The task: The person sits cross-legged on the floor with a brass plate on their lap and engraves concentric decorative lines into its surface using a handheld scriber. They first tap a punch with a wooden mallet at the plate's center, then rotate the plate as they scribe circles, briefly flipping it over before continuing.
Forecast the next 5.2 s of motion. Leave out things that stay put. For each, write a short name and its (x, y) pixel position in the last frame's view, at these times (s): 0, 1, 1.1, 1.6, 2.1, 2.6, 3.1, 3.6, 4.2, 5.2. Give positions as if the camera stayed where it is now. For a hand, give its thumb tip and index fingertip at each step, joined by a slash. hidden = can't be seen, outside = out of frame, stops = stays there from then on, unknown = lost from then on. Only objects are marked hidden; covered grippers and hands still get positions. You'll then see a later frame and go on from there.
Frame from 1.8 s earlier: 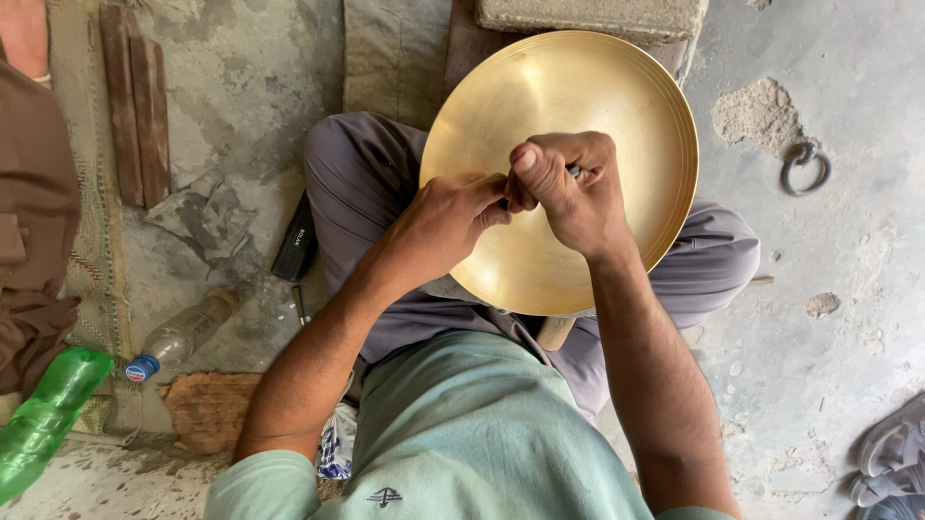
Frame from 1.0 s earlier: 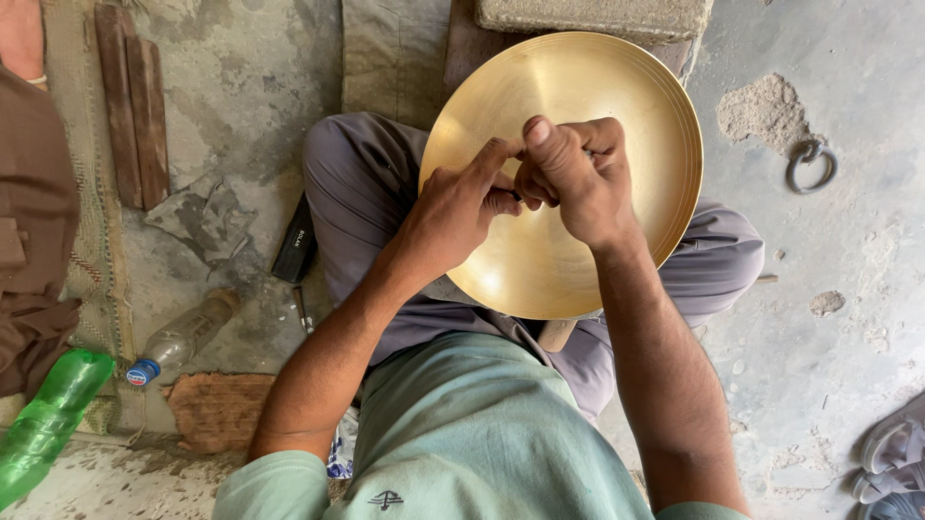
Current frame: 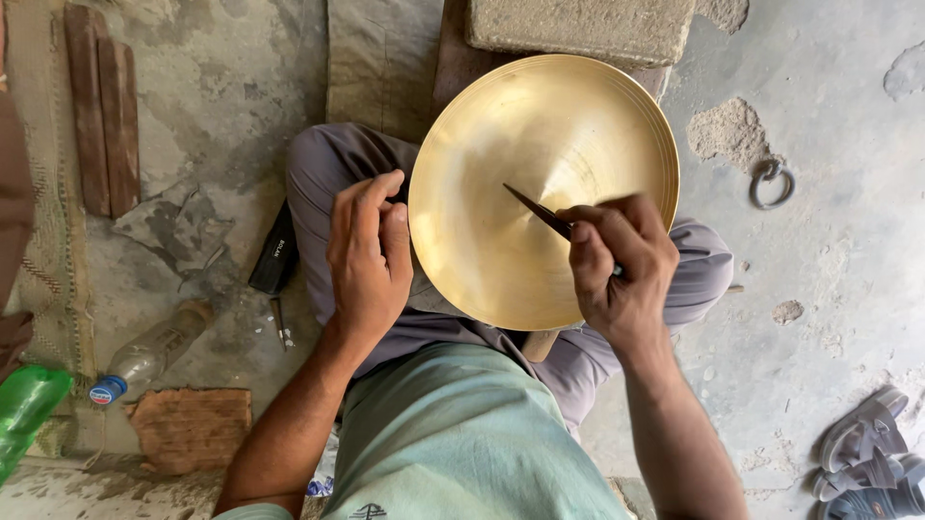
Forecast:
dark metal divider compass: (564, 228) (549, 218) (553, 223) (541, 239) (547, 221) (530, 216) (532, 214) (541, 186) (559, 217) (549, 230)
left hand: (401, 205)/(396, 172) (470, 223)/(487, 193) (497, 225)/(514, 201) (492, 234)/(510, 228) (504, 216)/(511, 205) (455, 193)/(457, 163) (456, 199)/(462, 171) (433, 235)/(405, 189) (462, 73)/(450, 30) (426, 204)/(410, 173)
right hand: (581, 218)/(572, 211) (555, 208)/(551, 213) (554, 208)/(546, 214) (541, 215)/(547, 222) (514, 220)/(542, 221) (505, 223)/(548, 229) (509, 220)/(549, 225) (526, 180)/(553, 214) (539, 232)/(557, 221) (523, 236)/(563, 245)

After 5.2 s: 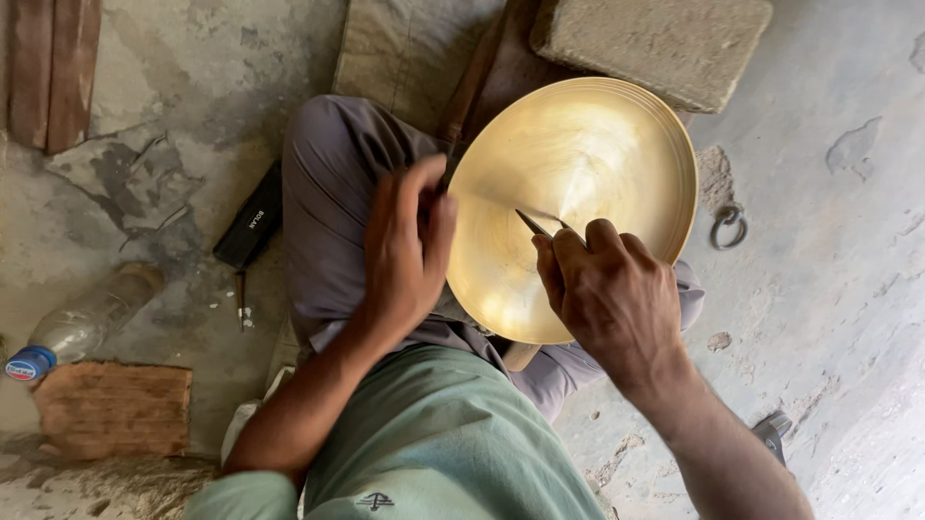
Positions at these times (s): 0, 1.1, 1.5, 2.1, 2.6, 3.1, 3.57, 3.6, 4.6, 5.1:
dark metal divider compass: (565, 247) (573, 276) (615, 257) (590, 213) (605, 254) (613, 235) stops
left hand: (450, 201)/(438, 166) (461, 240)/(440, 190) (452, 225)/(440, 180) (448, 214)/(435, 171) (450, 210)/(440, 165) stops
right hand: (540, 249)/(575, 263) (545, 279)/(585, 245) (604, 278)/(590, 230) (559, 232)/(569, 226) (642, 245)/(639, 236) (675, 225)/(635, 217) (662, 224)/(603, 240) (659, 223)/(601, 241) (657, 215)/(608, 243) (651, 224)/(594, 242)

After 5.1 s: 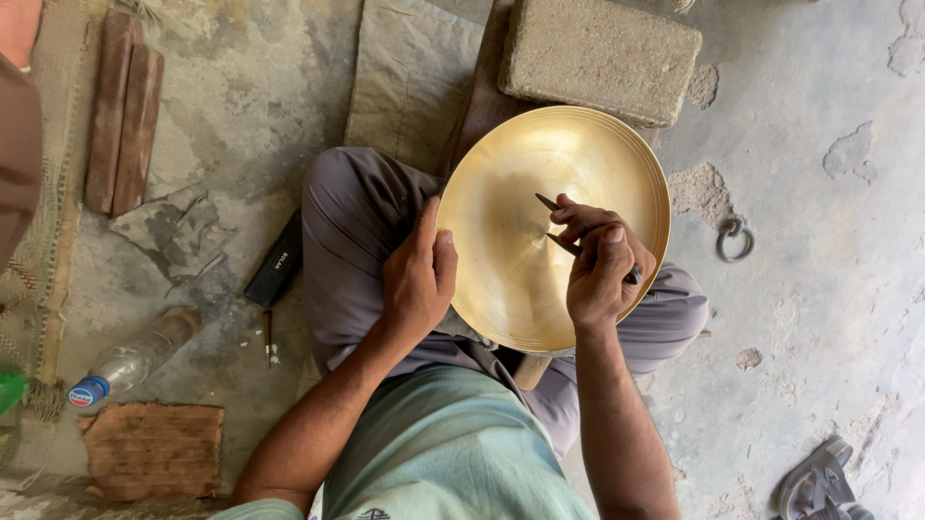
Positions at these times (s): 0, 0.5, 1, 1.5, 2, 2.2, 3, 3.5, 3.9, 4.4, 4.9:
dark metal divider compass: (587, 246) (584, 242) (591, 236) (593, 235) (591, 233) (591, 232) (593, 252) (600, 242) (593, 234) (561, 277) (583, 268)
right hand: (621, 227)/(576, 252) (614, 220)/(577, 253) (620, 205)/(591, 244) (631, 196)/(597, 240) (622, 190)/(597, 239) (625, 190)/(597, 237) (617, 231)/(613, 242) (595, 223)/(615, 231) (576, 207)/(593, 232) (558, 305)/(537, 268) (568, 286)/(569, 275)

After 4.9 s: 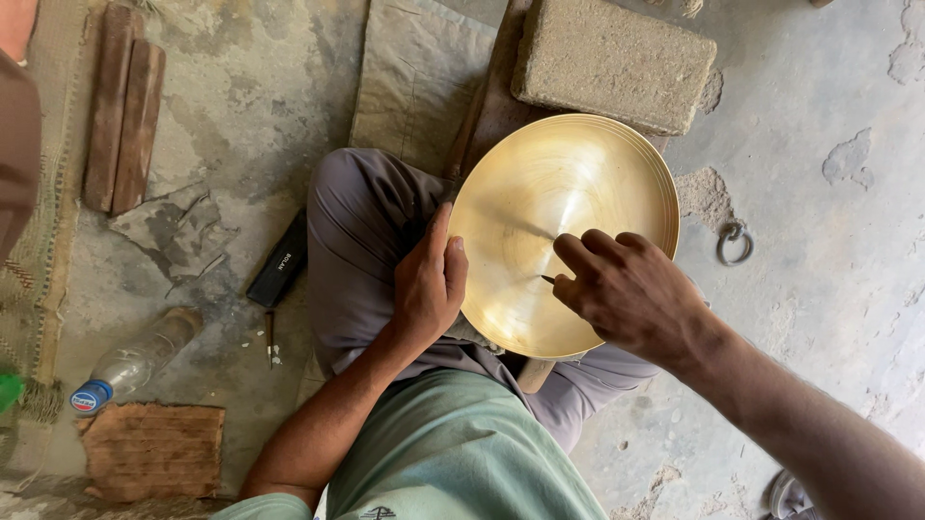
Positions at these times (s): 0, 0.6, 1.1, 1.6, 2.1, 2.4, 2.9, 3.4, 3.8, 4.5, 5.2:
dark metal divider compass: (590, 274) (577, 270) (571, 231) (583, 232) (589, 231) (579, 231) (590, 264) (570, 270) (572, 277) hidden hidden
left hand: (460, 240)/(450, 201) (463, 240)/(451, 197) (465, 237)/(453, 194) (464, 239)/(452, 196) (465, 239)/(451, 196) (463, 239)/(451, 197) (460, 243)/(449, 204) (463, 242)/(451, 202) (461, 244)/(449, 205) (452, 245)/(440, 207) (287, 310)/(265, 302)
right hand: (575, 292)/(576, 281) (552, 281)/(568, 282) (551, 238)/(567, 224) (563, 226)/(592, 231) (574, 243)/(565, 214) (581, 253)/(551, 223) (576, 264)/(610, 284) (545, 280)/(564, 268) (551, 294)/(575, 248) (580, 228)/(586, 239) (644, 363)/(644, 372)

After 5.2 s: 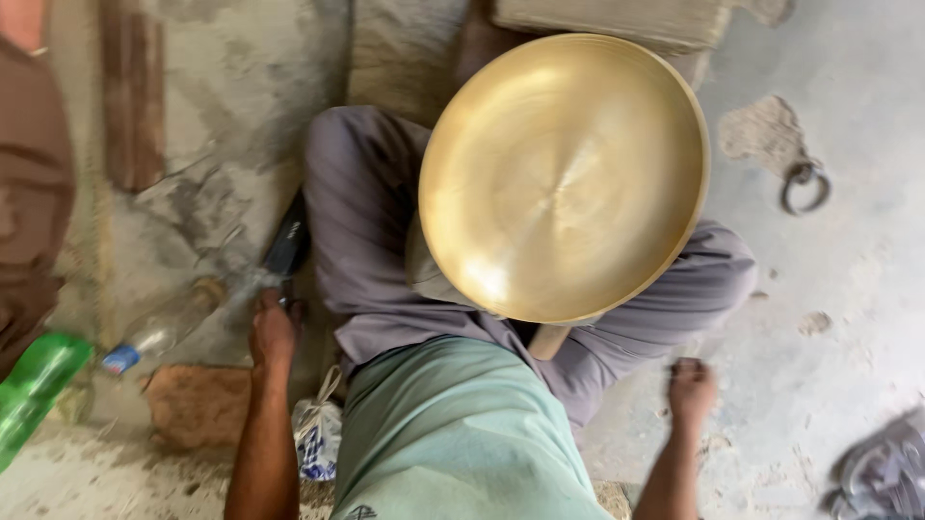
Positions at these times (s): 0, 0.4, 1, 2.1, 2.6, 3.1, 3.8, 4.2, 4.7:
round brass plate: (564, 178) (564, 178) (564, 178) (596, 312) (561, 363) (533, 357) (567, 241) (560, 230) (562, 226)
wooden-handled scriber: (282, 298) (270, 264) (597, 269) hidden (713, 438) (692, 353) (718, 243) (766, 288) (631, 228)
left hand: (301, 277)/(280, 269) (286, 251)/(277, 247) (451, 240)/(437, 203) (447, 286)/(437, 281) (431, 277)/(414, 260) (433, 351)/(421, 362) (458, 183)/(458, 178) (458, 172)/(451, 187) (459, 176)/(457, 182)
right hand: (688, 328)/(689, 338) (723, 336)/(729, 334) (582, 268)/(580, 249) (692, 292)/(700, 283) (722, 414)/(706, 366) (667, 333)/(681, 312) (690, 216)/(692, 234) (828, 288)/(735, 246) (597, 225)/(597, 207)

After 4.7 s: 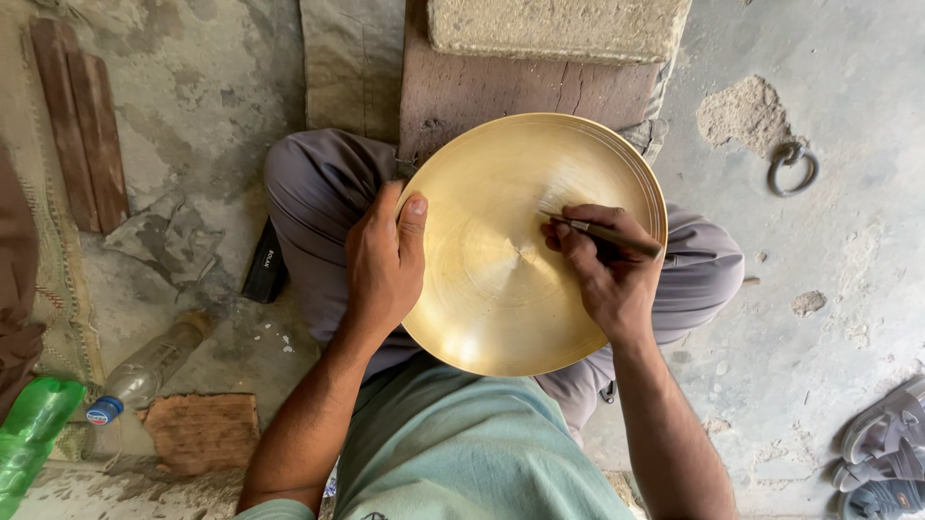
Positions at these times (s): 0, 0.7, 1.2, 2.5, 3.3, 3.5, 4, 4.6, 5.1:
wooden-handled scriber: (604, 234) (590, 234) (589, 237) (586, 256) (578, 287) (579, 285) (571, 306) (567, 315) (633, 316)
left hand: (419, 198)/(421, 200) (420, 201)/(419, 196) (419, 203)/(419, 200) (419, 203)/(419, 201) (419, 204)/(421, 201) (419, 205)/(421, 203) (419, 203)/(420, 198) (418, 203)/(421, 196) (402, 224)/(397, 202)
right hand: (570, 233)/(569, 214) (580, 235)/(569, 216) (583, 235)/(571, 221) (577, 252)/(566, 243) (564, 282)/(560, 276) (567, 281)/(560, 275) (558, 304)/(555, 297) (556, 319)/(549, 310) (621, 304)/(613, 291)

